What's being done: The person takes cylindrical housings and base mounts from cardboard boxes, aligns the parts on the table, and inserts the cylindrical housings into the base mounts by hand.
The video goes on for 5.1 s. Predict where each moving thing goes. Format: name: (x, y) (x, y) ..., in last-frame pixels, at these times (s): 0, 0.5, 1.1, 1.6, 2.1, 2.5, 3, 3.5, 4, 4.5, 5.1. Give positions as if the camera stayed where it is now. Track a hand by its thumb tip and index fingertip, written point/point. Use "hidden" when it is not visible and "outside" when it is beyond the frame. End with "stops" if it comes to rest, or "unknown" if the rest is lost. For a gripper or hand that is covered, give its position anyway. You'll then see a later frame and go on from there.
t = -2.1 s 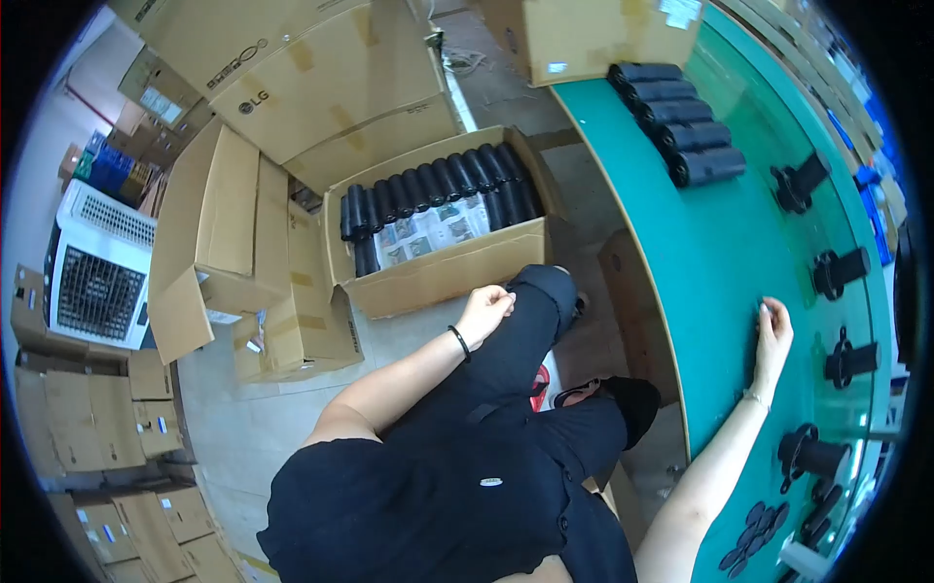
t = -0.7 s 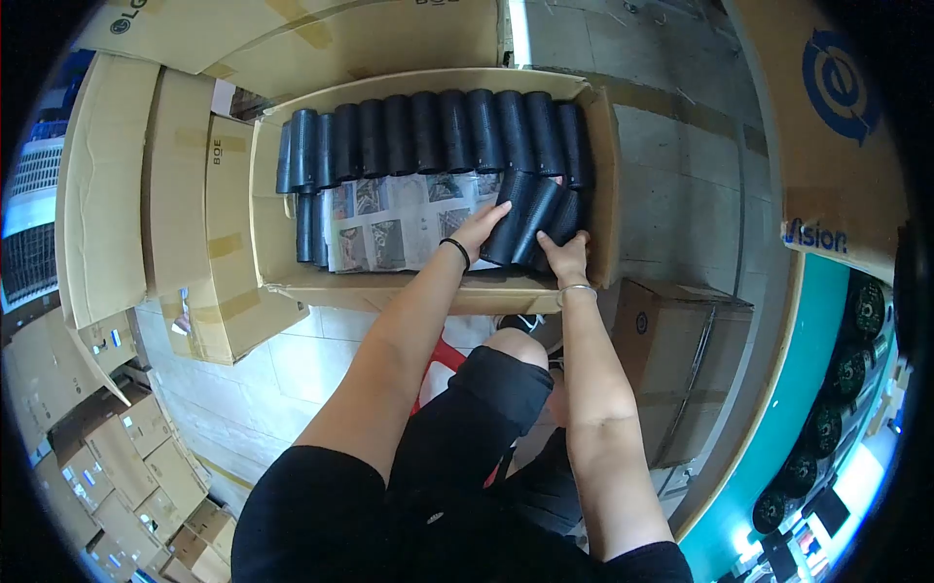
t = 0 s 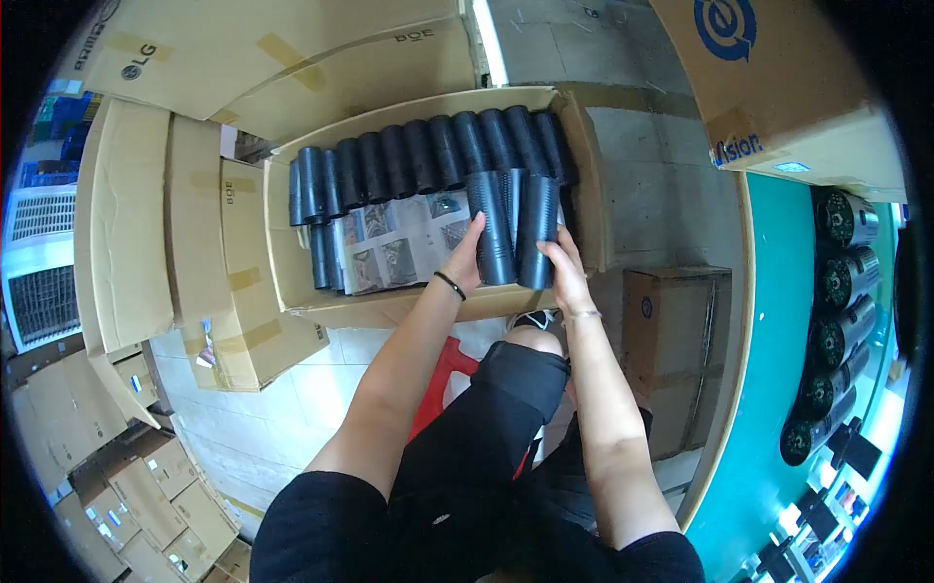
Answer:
black cylindrical housing: (537, 230) (577, 391) (615, 565) (801, 457) (806, 450) (809, 441) stops
black cylindrical housing: (511, 216) (489, 357) (480, 504) (489, 521) (522, 528) (542, 547) (763, 559) (796, 477) stops
black cylindrical housing: (489, 227) (430, 380) (414, 509) (427, 515) (460, 510) (477, 524) (502, 498) (545, 471) (612, 513) (784, 497) (787, 503)
left hand: (478, 212)/(506, 218) (389, 348)/(499, 334) (364, 491)/(505, 474) (377, 505)/(514, 493) (414, 507)/(551, 496) (442, 528)/(569, 512) (469, 475)/(539, 507) (521, 445)/(570, 482) (597, 514)/(640, 485) (535, 447)/(558, 432) (526, 411)/(539, 408)
right hand: (543, 242)/(542, 223) (608, 421)/(562, 370) outside/(672, 561) (815, 472)/(824, 456) (816, 477)/(821, 456) outside/(621, 530) (773, 559)/(800, 545) (817, 479)/(810, 463) (555, 575)/(649, 561) (777, 514)/(796, 510) (769, 529)/(792, 520)

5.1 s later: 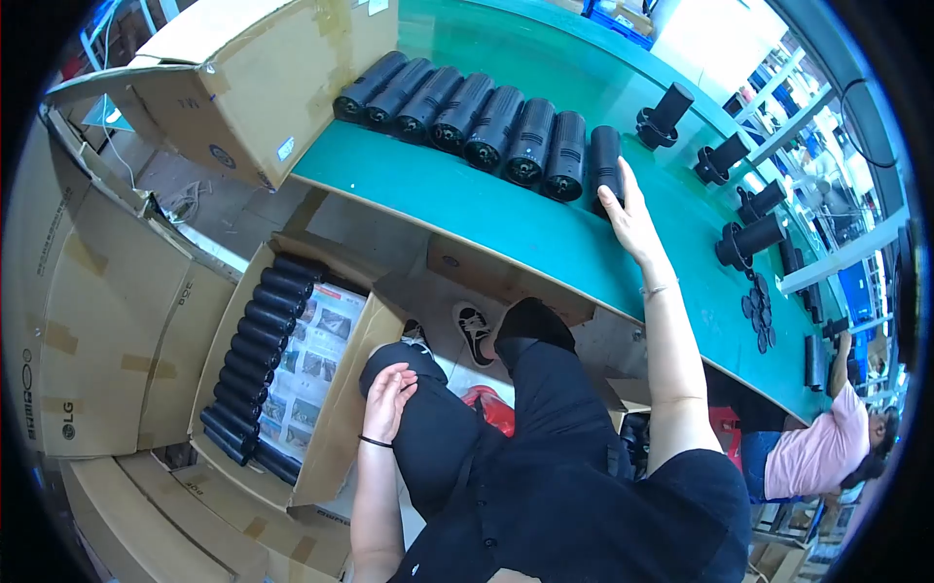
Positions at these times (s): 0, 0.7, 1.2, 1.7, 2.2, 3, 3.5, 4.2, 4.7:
black cylindrical housing: (263, 328) (263, 328) (263, 328) (263, 328) (263, 328) (263, 328) (253, 340) (270, 307) (276, 312)
black cylindrical housing: (299, 268) (299, 268) (299, 268) (299, 268) (299, 268) (294, 265) (296, 270) (290, 277) (289, 286)
black flanged base mount: (749, 240) (743, 226) (606, 73) (667, 121) stops
left hand: (396, 373)/(405, 366) (385, 368)/(396, 359) (384, 365)/(396, 354) (379, 368)/(390, 359) (274, 377)/(279, 377) (253, 339)/(244, 353) (249, 333)/(246, 343) (253, 304)/(258, 318) (260, 315)/(273, 315)
right hand: (600, 187)/(621, 159) (748, 195)/(765, 179) (601, 44)/(626, 32) (545, 161)/(525, 127) (322, 334)/(320, 331) (303, 274)/(307, 261) (299, 273)/(302, 256) (281, 283)/(295, 277) (280, 291)/(287, 287)

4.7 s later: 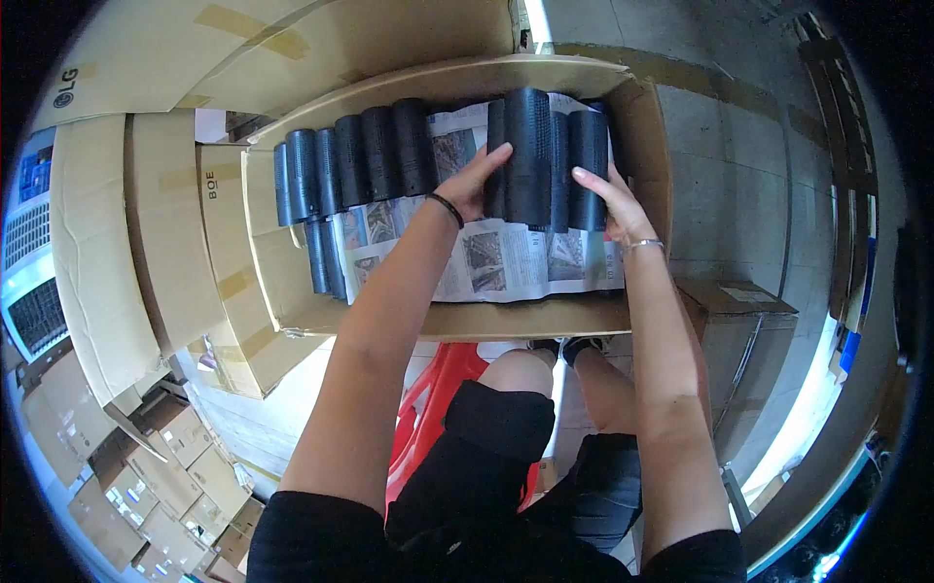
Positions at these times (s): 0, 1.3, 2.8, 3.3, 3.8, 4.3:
black cylindrical housing: (527, 156) (449, 531) outside outside hidden hidden
black cylindrical housing: (496, 153) (430, 433) outside outside outside outside
black cylindrical housing: (555, 168) (505, 544) outside stops
black cylindrical housing: (587, 169) (560, 571) outside outside stops
left hand: (506, 143)/(517, 152) (394, 533)/(461, 469) unknown
right hand: (576, 171)/(580, 156) outside/(550, 546) outside outside outside outside

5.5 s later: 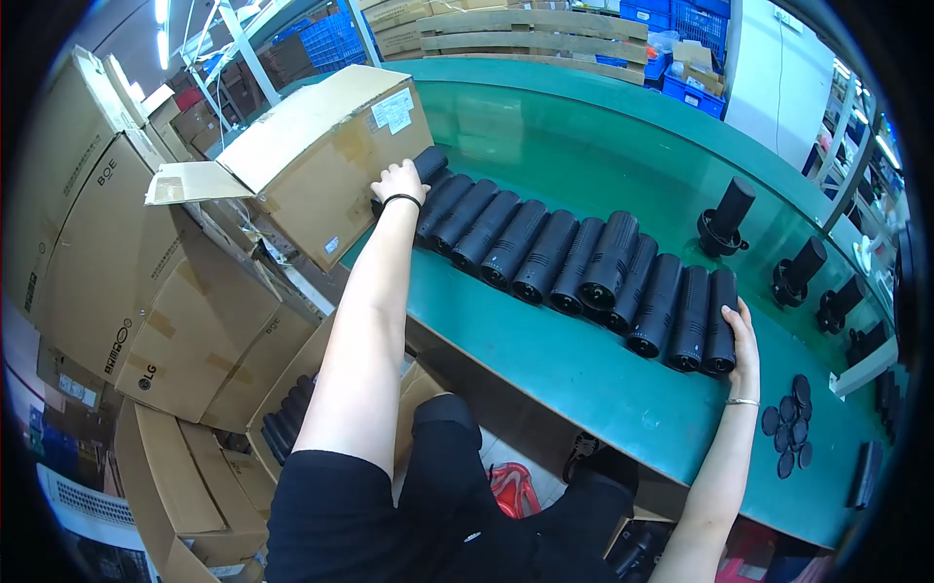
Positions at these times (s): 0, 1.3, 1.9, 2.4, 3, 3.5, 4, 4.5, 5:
black cylindrical housing: (632, 281) (632, 281) (628, 267) (618, 263) (609, 281) stops
black cylindrical housing: (419, 171) (430, 186) stops
black cylindrical housing: (609, 259) (399, 181) stops
black cylindrical housing: (689, 318) (689, 318) (689, 318) (689, 318) (689, 318) (689, 318) (736, 320) (747, 310) (744, 311)
black cylindrical housing: (719, 321) (721, 325) (723, 326) (715, 323) (755, 306) (710, 249) (697, 210) (703, 226) (665, 203)
left hand: (426, 185)/(406, 168) (431, 205)/(426, 165) (657, 336)/(668, 301) (641, 326)/(648, 265) (719, 337)/(713, 282) (688, 254)/(682, 251) (695, 220)/(675, 207) (697, 242)/(683, 208) (660, 223)/(644, 191)
right hand: (729, 307)/(731, 294) (725, 306)/(731, 294) (720, 308)/(732, 295) (719, 299)/(723, 292) (767, 301)/(741, 279) (732, 296)/(735, 284) (720, 311)/(747, 298) (728, 303)/(753, 290) (725, 305)/(747, 290)

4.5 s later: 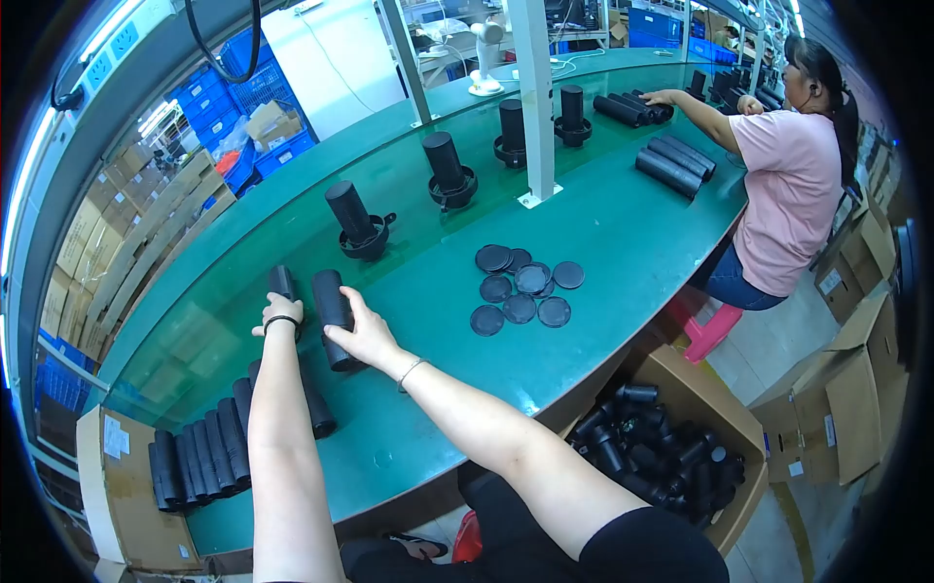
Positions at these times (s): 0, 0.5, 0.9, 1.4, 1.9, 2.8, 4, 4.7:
black cylindrical housing: (315, 401) (315, 401) (315, 401) (315, 401) (315, 401) (315, 401) (320, 350) (319, 349)
black cylindrical housing: (336, 319) (334, 324) (324, 305) (259, 305) (200, 333) (215, 341) (197, 368) (197, 368)
black cylindrical housing: (285, 294) (260, 309) (237, 328) stops
left hand: (298, 304)/(272, 296) (274, 323)/(249, 314) (305, 281)/(305, 274) (286, 342)/(258, 295) (221, 336)/(207, 326) (230, 349)/(204, 338) (330, 390)/(317, 360) (333, 391)/(310, 360)
right hand: (329, 329)/(346, 286) (327, 335)/(343, 293) (324, 318)/(342, 274) (324, 301)/(320, 289) (313, 347)/(315, 345) (318, 356)/(321, 356) (309, 317)/(312, 301) (320, 308)/(313, 298)

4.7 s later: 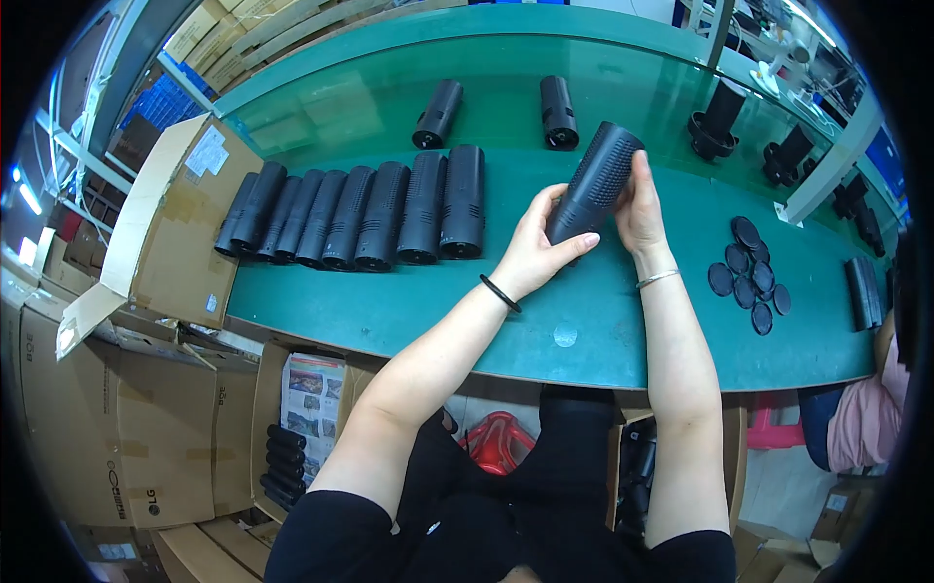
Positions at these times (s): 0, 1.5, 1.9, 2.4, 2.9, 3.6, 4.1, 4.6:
black cylindrical housing: (593, 185) (489, 107) stops
left hand: (599, 240)/(577, 188) (448, 97)/(446, 88) (653, 557)/(676, 538) outside outside/(615, 575) (756, 517)/(749, 508) outside unknown
right hand: (638, 151)/(613, 134) (567, 198)/(561, 196) (567, 198)/(560, 197) (569, 202)/(564, 202) (572, 200)/(565, 198) (570, 198)/(563, 197) (572, 205)/(566, 205) (570, 200)/(562, 198)

